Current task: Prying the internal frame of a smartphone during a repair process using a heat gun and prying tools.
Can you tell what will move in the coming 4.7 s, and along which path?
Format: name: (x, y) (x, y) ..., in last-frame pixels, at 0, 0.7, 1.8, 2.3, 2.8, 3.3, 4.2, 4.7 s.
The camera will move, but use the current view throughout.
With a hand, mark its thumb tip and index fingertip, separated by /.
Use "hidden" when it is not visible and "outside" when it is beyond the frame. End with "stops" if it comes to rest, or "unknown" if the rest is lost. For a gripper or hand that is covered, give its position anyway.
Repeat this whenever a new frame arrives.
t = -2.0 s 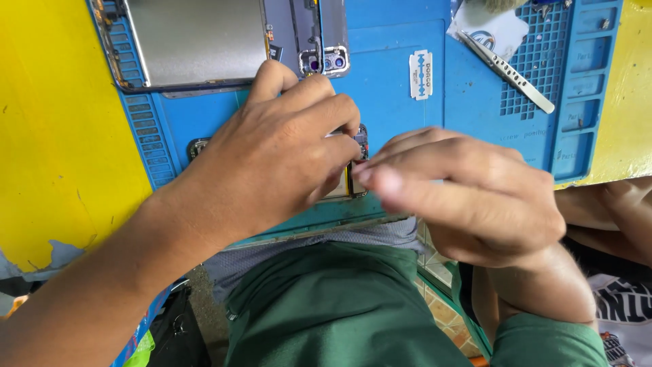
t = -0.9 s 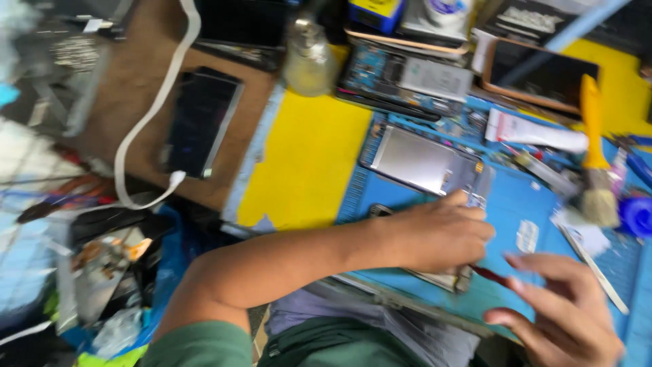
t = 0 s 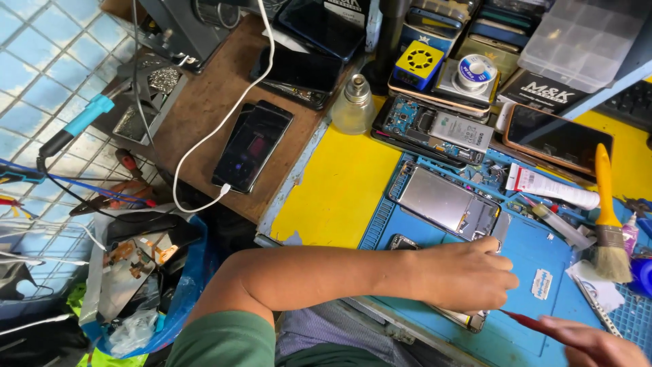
red precision screwdriver: (532, 324) (598, 338) (599, 340) (598, 340) (599, 339) (570, 341) (534, 320) (551, 260)
small black phone speaker cover: hidden hidden hidden hidden hidden (495, 315) (517, 302) (532, 250)
left hand: (487, 292)/(468, 298) (482, 284)/(478, 286) (481, 329)/(492, 286) (476, 336)/(493, 284) (485, 331)/(500, 284) (487, 339)/(541, 287) (461, 325)/(512, 282) (429, 316)/(473, 273)
right hand: (574, 336)/(547, 326) (611, 340)/outside (594, 340)/outside (591, 338)/(651, 326) (593, 337)/outside (543, 330)/(550, 310) (513, 313)/(536, 344) (536, 260)/(536, 260)

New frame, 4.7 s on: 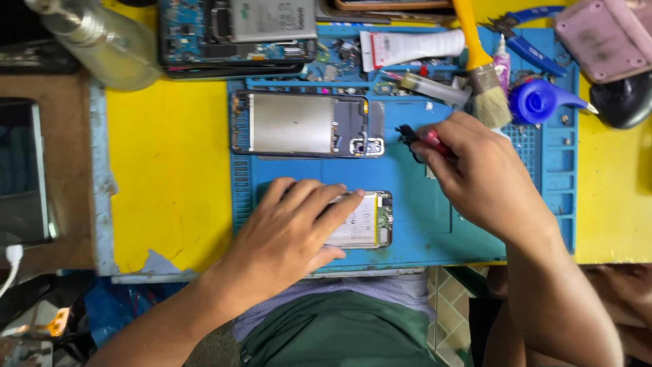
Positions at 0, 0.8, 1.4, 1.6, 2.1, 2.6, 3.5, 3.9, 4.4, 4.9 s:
opened smartphone with exposed battery: (326, 218) (324, 220) (323, 86) (338, 50) (316, 72) (330, 93) (352, 123) (338, 102) (325, 93) (327, 95)
red precision screwdriver: (433, 140) (423, 62) (439, 86) stops
small black phone speaker cover: (410, 140) (397, 72) hidden hidden hidden hidden hidden hidden hidden hidden
left hand: (338, 257)/(359, 196) (328, 234)/(357, 212) (312, 146)/(361, 86) (245, 74)/outside (244, 56)/(365, 63) (244, 78)/(370, 94) (276, 137)/(349, 136) (257, 87)/(372, 102) (245, 75)/(362, 80) (257, 87)/(376, 102)
right hand: (418, 148)/(420, 145) (425, 68)/(413, 40) (391, 112)/(362, 92) (390, 101)/(371, 97) (378, 151)/(359, 138) (382, 167)/(375, 163) (384, 190)/(386, 183) (382, 179)/(379, 169) (371, 168)/(368, 164) (408, 147)/(398, 138)

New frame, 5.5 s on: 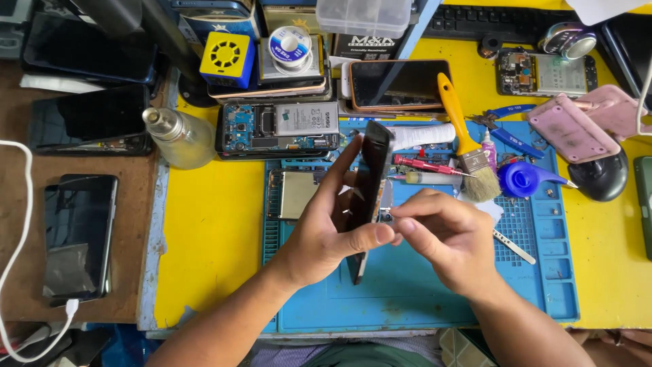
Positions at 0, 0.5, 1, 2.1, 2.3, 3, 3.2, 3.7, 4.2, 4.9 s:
opened smartphone with exposed battery: (369, 199) (373, 185) (372, 186) (368, 188) (367, 187) (368, 185) (369, 185) (374, 172) (374, 172) (372, 177)
left hand: (385, 229)/(360, 140) (396, 244)/(340, 139) (395, 241)/(341, 142) (395, 238)/(339, 141) (392, 235)/(336, 143) (392, 238)/(337, 146) (393, 237)/(336, 149) (371, 251)/(333, 143) (373, 249)/(331, 143) (381, 239)/(332, 143)
right hand: (402, 225)/(396, 217) (396, 222)/(400, 221) (394, 221)/(399, 224) (392, 219)/(392, 220) (391, 217)/(391, 219) (390, 219)/(391, 219) (391, 218)/(392, 220) (405, 201)/(403, 201) (401, 204)/(401, 203) (394, 208)/(393, 210)

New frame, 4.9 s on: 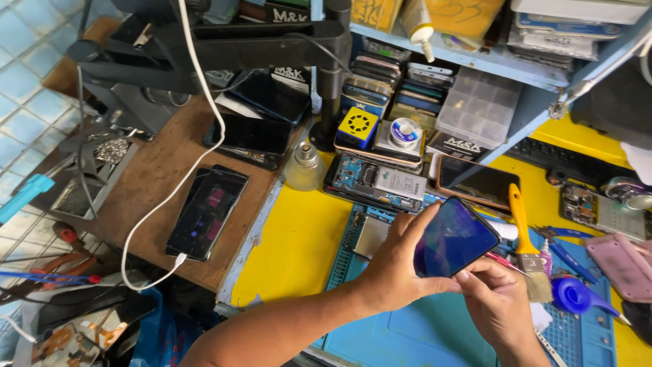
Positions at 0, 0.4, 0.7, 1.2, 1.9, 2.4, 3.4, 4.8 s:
opened smartphone with exposed battery: (453, 241) (448, 247) (445, 250) (446, 249) (448, 252) (447, 258) (443, 256) (440, 254)
left hand: (458, 288)/(435, 204) (458, 296)/(432, 210) (456, 294)/(430, 212) (458, 293)/(431, 211) (442, 256)/(435, 208) (427, 250)/(429, 213) (429, 251)/(425, 212) (459, 282)/(425, 206)
right hand: (461, 275)/(458, 277) (455, 280)/(454, 282) (452, 283)/(452, 285) (453, 282)/(454, 283) (473, 270)/(466, 260) (467, 268)/(463, 257) stops

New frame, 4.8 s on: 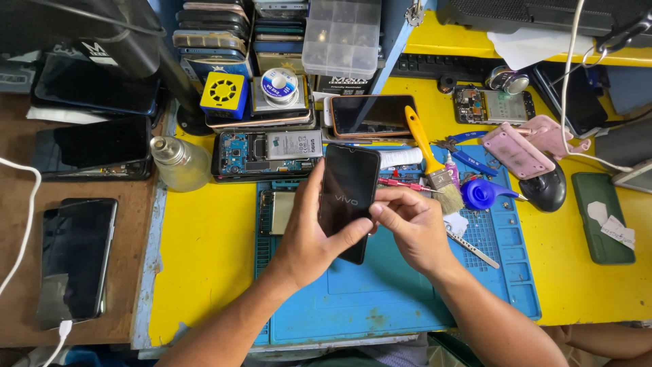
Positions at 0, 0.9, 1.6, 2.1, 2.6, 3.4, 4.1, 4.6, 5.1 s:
opened smartphone with exposed battery: (347, 202) (337, 218) (316, 207) (316, 208) (315, 208) (318, 206) (318, 191) (315, 191) (320, 194)
metal tweezers: (474, 250) (474, 250) (474, 250) (474, 250) (474, 250) (474, 250) (474, 250) (433, 278) (443, 326)
left hand: (367, 225)/(318, 157) (318, 208)/(368, 198) (304, 205)/(342, 195) (316, 213)/(333, 194) (316, 212)/(329, 187) (305, 204)/(341, 195) (286, 184)/(344, 166) (284, 187)/(342, 169) (290, 187)/(345, 172)
right hand: (369, 210)/(367, 195) (365, 237)/(366, 228) (341, 243)/(335, 246) (337, 244)/(331, 243) (339, 242)/(331, 241) (337, 246)/(333, 245) (453, 243)/(461, 242) (434, 289)/(430, 266) (388, 304)/(397, 290)

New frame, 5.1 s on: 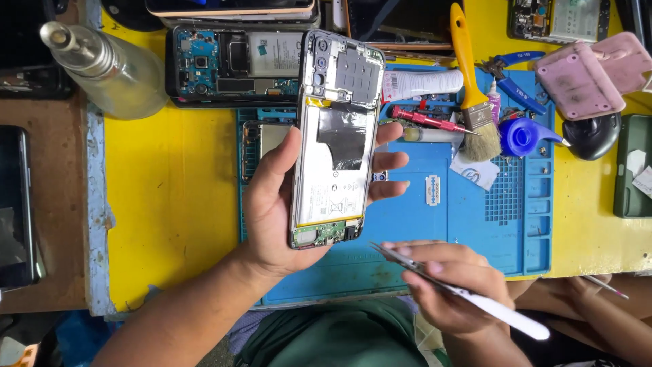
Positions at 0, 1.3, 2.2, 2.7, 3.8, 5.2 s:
opened smartphone with exposed battery: (336, 141) (315, 134) (315, 131) (321, 135) (300, 146) (302, 151)
metal tweezers: (461, 292) (405, 285) (418, 272) (426, 265) (381, 294) (383, 299)
left hand: (292, 130)/(373, 107) (270, 121)/(354, 99) (271, 121)/(353, 103) (277, 126)/(359, 99) (269, 130)/(339, 116) (277, 139)/(335, 112)
right hand: (410, 279)/(427, 267) (379, 263)/(381, 263) (379, 252)/(381, 247) (386, 250)/(389, 240) (344, 271)/(349, 264) (343, 285)/(348, 271)

